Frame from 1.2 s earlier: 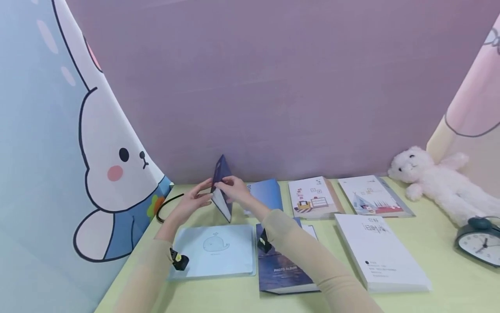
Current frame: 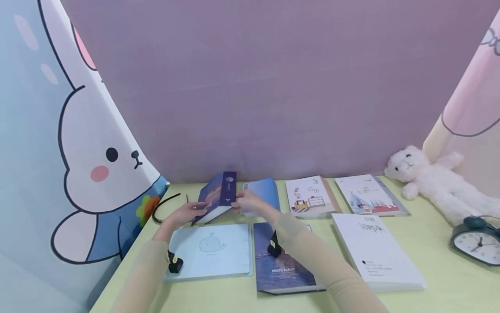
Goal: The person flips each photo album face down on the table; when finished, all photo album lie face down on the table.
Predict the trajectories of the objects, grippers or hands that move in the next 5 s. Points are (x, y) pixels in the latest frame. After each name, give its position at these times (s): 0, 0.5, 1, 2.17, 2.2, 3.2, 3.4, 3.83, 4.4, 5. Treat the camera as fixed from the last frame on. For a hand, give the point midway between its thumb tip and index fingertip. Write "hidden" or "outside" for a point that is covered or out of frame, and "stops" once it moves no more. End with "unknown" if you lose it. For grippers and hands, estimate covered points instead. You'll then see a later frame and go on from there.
left hand: (205, 207) (199, 212) (194, 211) (207, 196) (207, 196) (254, 195) (267, 193) (302, 192) (320, 208) (331, 212)
right hand: (229, 203) (230, 207) (223, 209) (223, 193) (224, 192) (303, 192) (319, 204) (345, 232) (351, 251) (361, 267)

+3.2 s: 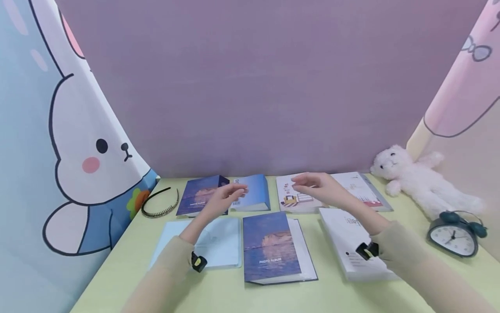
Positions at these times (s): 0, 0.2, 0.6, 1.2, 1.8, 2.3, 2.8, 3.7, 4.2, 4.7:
white photo album with black lettering: (355, 242) (355, 242) (355, 242) (355, 242) (353, 241) (352, 239) (353, 241) (342, 232) (341, 238) (345, 260)
left hand: (244, 190) (257, 188) (291, 187) (308, 203) (318, 206) (320, 211) (318, 214) (320, 197) (326, 205) (330, 213)
right hand: (292, 186) (307, 198) (330, 225) (336, 243) (344, 259) (344, 258) (345, 258) (353, 237) (360, 229) (339, 254)

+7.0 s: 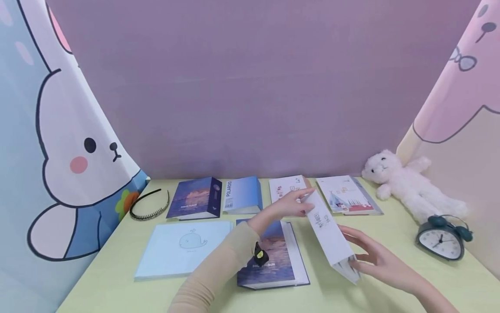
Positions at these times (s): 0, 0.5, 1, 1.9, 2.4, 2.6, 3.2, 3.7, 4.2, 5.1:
white photo album with black lettering: (331, 235) (335, 233) (333, 241) (339, 243) (340, 246) (339, 247) (342, 247) (347, 245) stops
left hand: (314, 197) (316, 195) (319, 206) (318, 222) (313, 227) (311, 227) (313, 232) (320, 233) (321, 232) (307, 208)
right hand: (344, 245) (352, 233) (358, 235) (361, 241) (368, 248) (367, 250) (365, 253) (370, 250) (370, 250) (347, 227)

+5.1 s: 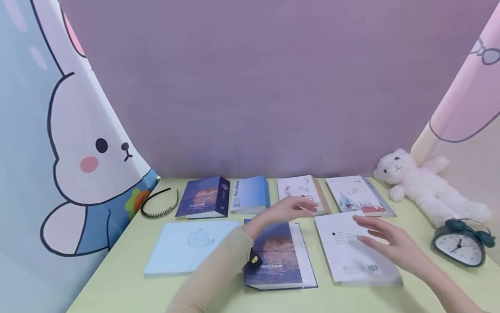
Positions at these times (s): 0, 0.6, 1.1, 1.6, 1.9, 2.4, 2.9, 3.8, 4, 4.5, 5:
large purple photo album: (277, 254) (277, 254) (277, 254) (277, 254) (277, 254) (276, 255) (277, 254) (275, 247) (274, 242) (274, 233) (281, 232)
left hand: (315, 210) (279, 204) (252, 207) (243, 216) (244, 220) (245, 227) (247, 232) (252, 227) (254, 218) (262, 210) (272, 212)
right hand: (357, 229) (317, 229) (285, 236) (266, 261) (267, 267) (266, 273) (270, 263) (273, 240) (273, 231) (276, 218) (283, 215)

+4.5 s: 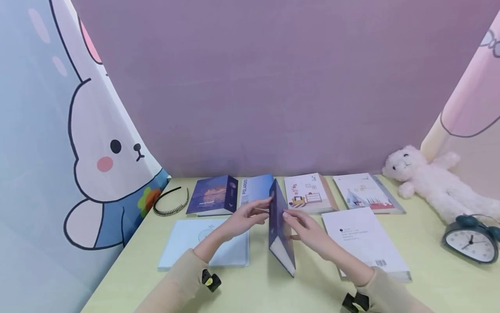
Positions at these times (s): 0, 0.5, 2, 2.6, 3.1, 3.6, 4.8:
large purple photo album: (280, 229) (288, 228) (291, 234) (290, 240) stops
left hand: (269, 206) (279, 208) (275, 225) (269, 231) (263, 226) (256, 229) (257, 229)
right hand: (283, 214) (289, 211) (314, 221) (309, 236) (308, 242) (304, 251) (304, 252)

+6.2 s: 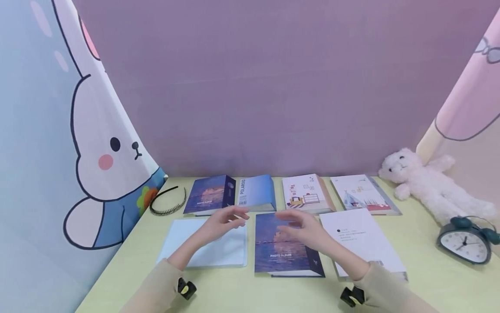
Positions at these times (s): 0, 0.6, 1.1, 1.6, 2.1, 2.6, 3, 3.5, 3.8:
light blue whale photo album: (205, 243) (205, 243) (205, 243) (205, 243) (204, 243) (203, 240) (203, 236) (202, 233) (204, 232)
left hand: (245, 217) (209, 218) (183, 218) (173, 223) (167, 229) (172, 226) (171, 216) (171, 208) (174, 211)
right hand: (275, 222) (235, 225) (204, 240) (192, 254) (195, 255) (195, 255) (190, 252) (179, 231) (181, 225)

